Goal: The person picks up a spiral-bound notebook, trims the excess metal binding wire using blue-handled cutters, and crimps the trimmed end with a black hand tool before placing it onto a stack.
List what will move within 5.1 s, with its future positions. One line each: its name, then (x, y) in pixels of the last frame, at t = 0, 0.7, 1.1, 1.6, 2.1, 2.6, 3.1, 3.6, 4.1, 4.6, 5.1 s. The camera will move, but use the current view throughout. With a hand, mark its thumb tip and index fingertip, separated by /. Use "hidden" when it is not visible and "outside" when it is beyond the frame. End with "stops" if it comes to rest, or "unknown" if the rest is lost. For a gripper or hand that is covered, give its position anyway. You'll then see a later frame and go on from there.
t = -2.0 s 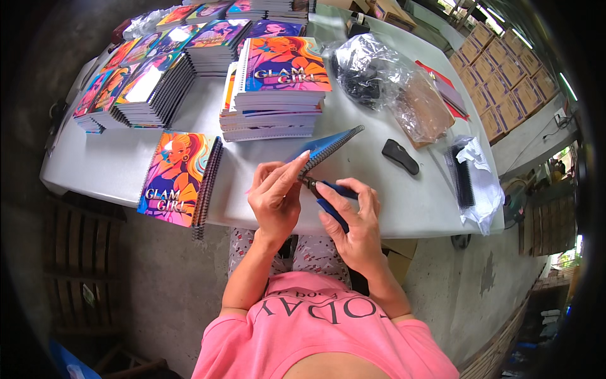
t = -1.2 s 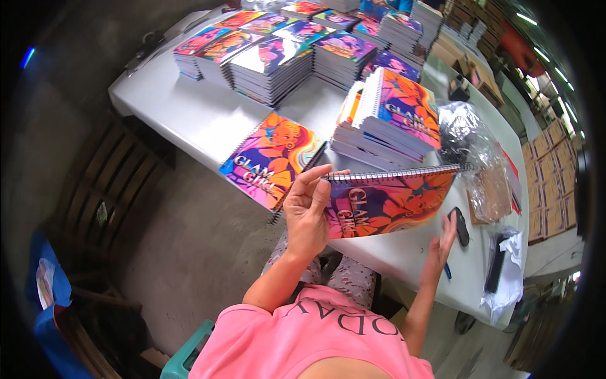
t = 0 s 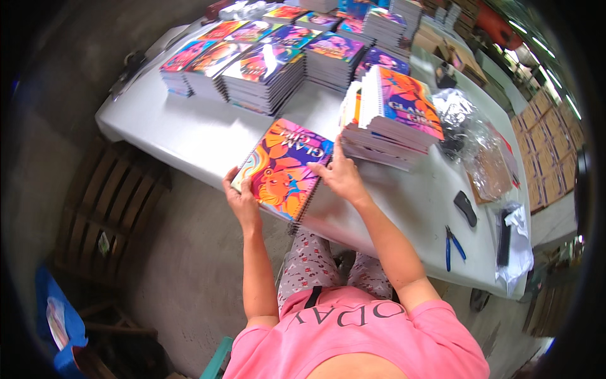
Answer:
Glam Girl notebook: (407, 102) (404, 100) (418, 97) (427, 99) (475, 167) (423, 220) (398, 213) (415, 211) stops
left hand: (245, 177)/(239, 169) (397, 123)/(366, 99) (411, 147)/(379, 109) (420, 98)/(387, 82) (423, 154)/(436, 138) (397, 215)/(415, 198) (384, 217)/(373, 194) (427, 222)/(431, 216) (433, 231)/(435, 224) (433, 231)/(443, 217) (435, 232)/(446, 215)
right hand: (312, 165)/(343, 136) (418, 109)/(414, 117) (429, 116)/(435, 122) (431, 115)/(440, 116) (474, 178)/(498, 150) (422, 233)/(432, 211) (407, 232)/(409, 222) (431, 238)/(435, 219) (517, 214)/(522, 207) (462, 233)/(460, 227) (454, 244)/(457, 228)

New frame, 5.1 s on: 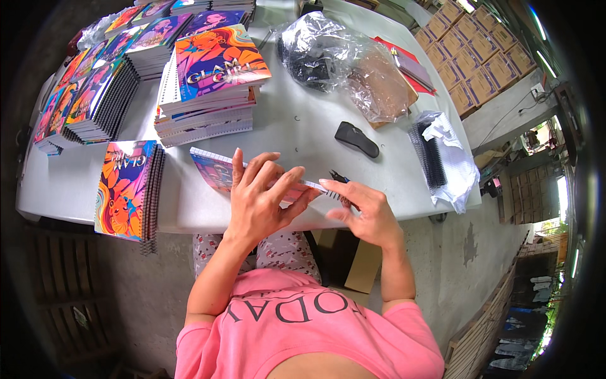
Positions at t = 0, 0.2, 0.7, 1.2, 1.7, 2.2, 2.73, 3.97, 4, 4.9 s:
Glam Girl notebook: (254, 180) (254, 179) (253, 177) (257, 175) (256, 177) (248, 166) (251, 173) (248, 176) (247, 175) (270, 187)
flat black hand tool: (357, 139) (357, 139) (357, 139) (357, 139) (357, 139) (357, 139) (357, 139) (314, 176) (341, 174) (311, 167)
black spiral binding coil: (341, 199) (352, 193) (340, 189) (344, 192) (332, 190) (375, 209) (372, 212) (356, 220) (351, 222) (333, 200)
left hand: (302, 192)/(303, 170) (302, 190)/(302, 167) (304, 192)/(303, 168) (318, 186)/(294, 183) (313, 189)/(290, 188) (296, 189)/(293, 175) (302, 188)/(294, 178) (311, 198)/(281, 183) (311, 199)/(281, 184) (293, 194)/(264, 171)
right hand: (332, 202)/(326, 181) (335, 197)/(336, 171) (340, 194)/(335, 178) (324, 197)/(327, 185) (319, 190)/(326, 184) (305, 199)/(311, 182) (305, 200)/(308, 186) (336, 180)/(329, 174) (336, 175)/(330, 168) (312, 173)/(303, 166)

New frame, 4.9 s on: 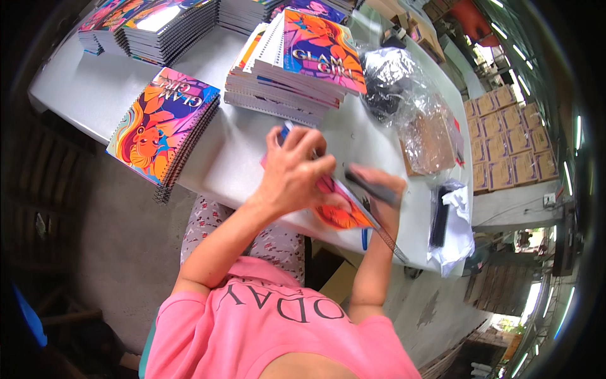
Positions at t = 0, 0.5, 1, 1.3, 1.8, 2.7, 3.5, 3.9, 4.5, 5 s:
Glam Girl notebook: (322, 188) (334, 198) (330, 201) (334, 203) (331, 204) (333, 157) (316, 164) (289, 185) (162, 129) (164, 124)
blue-handled cutters: (365, 238) (365, 238) (365, 238) (365, 238) (359, 229) (345, 210) (349, 211) (376, 222) stops
flat black hand tool: (371, 188) (390, 231) (343, 185) (359, 166) (352, 167) (386, 169) stops
black spiral binding coil: (374, 223) (352, 205) (344, 201) (351, 205) (343, 203) (347, 152) (322, 138) (290, 155) (137, 104) (139, 101)
left hand: (339, 203)/(324, 171) (340, 201)/(321, 167) (334, 197)/(311, 156) (325, 195)/(299, 143) (325, 194)/(298, 140) (297, 175)/(304, 152) (256, 150)/(247, 129) (164, 182)/(149, 151) (112, 144)/(115, 132) (120, 140)/(121, 128)
right hand: (366, 192)/(364, 183) (379, 222)/(377, 215) (344, 187)/(340, 174) (339, 172)/(336, 158) (336, 172)/(333, 152) (328, 226)/(344, 198) (340, 219)/(357, 199) (358, 198)/(364, 159) (196, 91)/(203, 75) (182, 82)/(197, 75)

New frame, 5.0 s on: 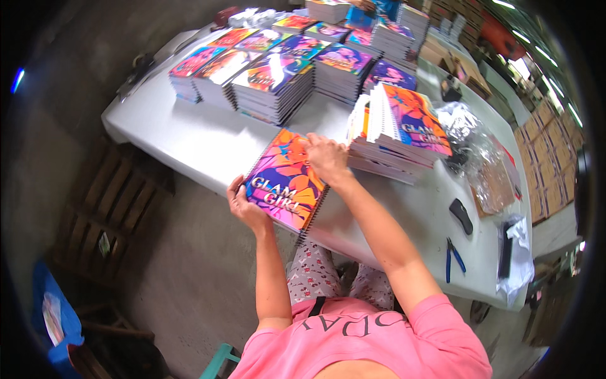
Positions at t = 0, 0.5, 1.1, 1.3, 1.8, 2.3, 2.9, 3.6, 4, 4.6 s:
Glam Girl notebook: (415, 118) (415, 118) (407, 109) (407, 108) (410, 108) (468, 120) (403, 230) (395, 239) (416, 235) (407, 233)
left hand: (241, 189)/(243, 178) (363, 158)/(353, 132) (400, 138)/(378, 113) (396, 132)/(382, 104) (394, 118)/(382, 97) (433, 171)/(394, 118) (380, 234)/(355, 187) (387, 235)/(374, 199) (424, 249)/(434, 239) (433, 257)/(435, 234)
right hand: (301, 144)/(311, 140) (450, 119)/(453, 126) (422, 128)/(426, 124) (421, 123)/(428, 119) (422, 117)/(431, 111) (464, 159)/(485, 146) (421, 247)/(437, 223) (408, 251)/(410, 245) (480, 242)/(487, 229) (507, 239)/(506, 219)

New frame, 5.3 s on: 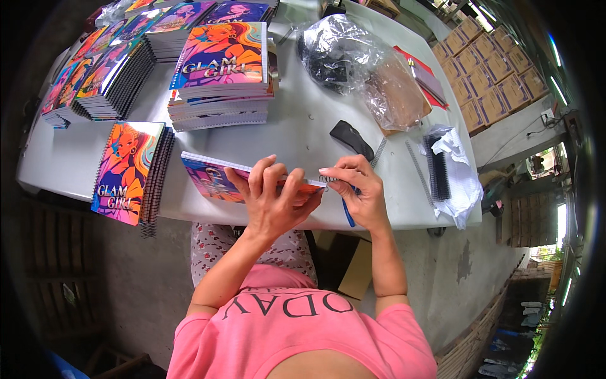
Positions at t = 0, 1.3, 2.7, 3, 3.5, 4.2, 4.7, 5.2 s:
Glam Girl notebook: (248, 183) (233, 176) (227, 171) (231, 171) (231, 176) (226, 170) (245, 178) (248, 185)
flat black hand tool: (352, 139) (352, 139) (357, 132) (386, 120) (346, 175) (298, 172) (268, 146) (282, 133)
black spiral binding coil: (346, 180) (334, 168) (329, 172) (352, 182) (332, 200) (323, 188) (320, 183) (301, 176)
black spiral binding coil: (379, 152) (364, 184) (306, 214) stops
left hand: (314, 188)/(300, 174) (305, 173)/(288, 147) (278, 181)/(260, 166) (280, 188)/(265, 173) (292, 192)/(260, 177) (295, 189)/(256, 136) (259, 178)/(222, 160) (252, 178)/(211, 163)
right hand: (331, 183)/(325, 170) (321, 172)/(311, 160) (371, 147)/(365, 132) (402, 120)/(395, 115) (336, 175)/(330, 167) (308, 168)/(291, 163) (289, 149)/(270, 144) (266, 140)/(255, 135)

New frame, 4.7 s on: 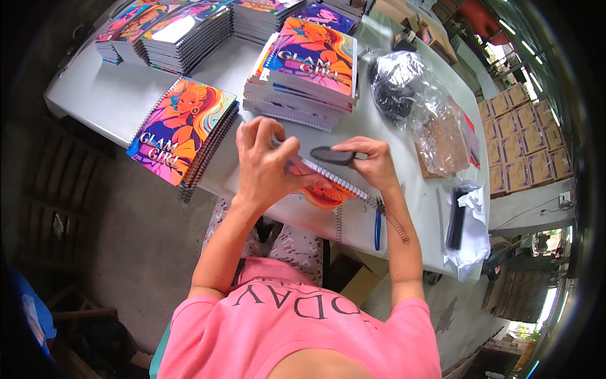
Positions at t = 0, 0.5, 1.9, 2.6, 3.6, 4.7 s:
Glam Girl notebook: (308, 177) (310, 185) (300, 198) (323, 184) (321, 183) (325, 191)
flat black hand tool: (333, 155) (360, 150) (320, 196) (465, 156) (333, 204) (343, 176)
black spiral binding coil: (374, 204) (361, 193) (353, 226) (357, 181) (351, 169) (349, 196)
left hand: (319, 182)/(292, 153) (314, 179)/(281, 152) (309, 193)/(280, 158) (317, 183)/(305, 161) (324, 182)/(311, 165) (324, 182)/(308, 149)
right hand: (349, 164)/(337, 154) (341, 150)/(332, 142) (329, 190)/(319, 178) (461, 168)/(463, 155) (319, 221)/(333, 205) (354, 179)/(347, 167)

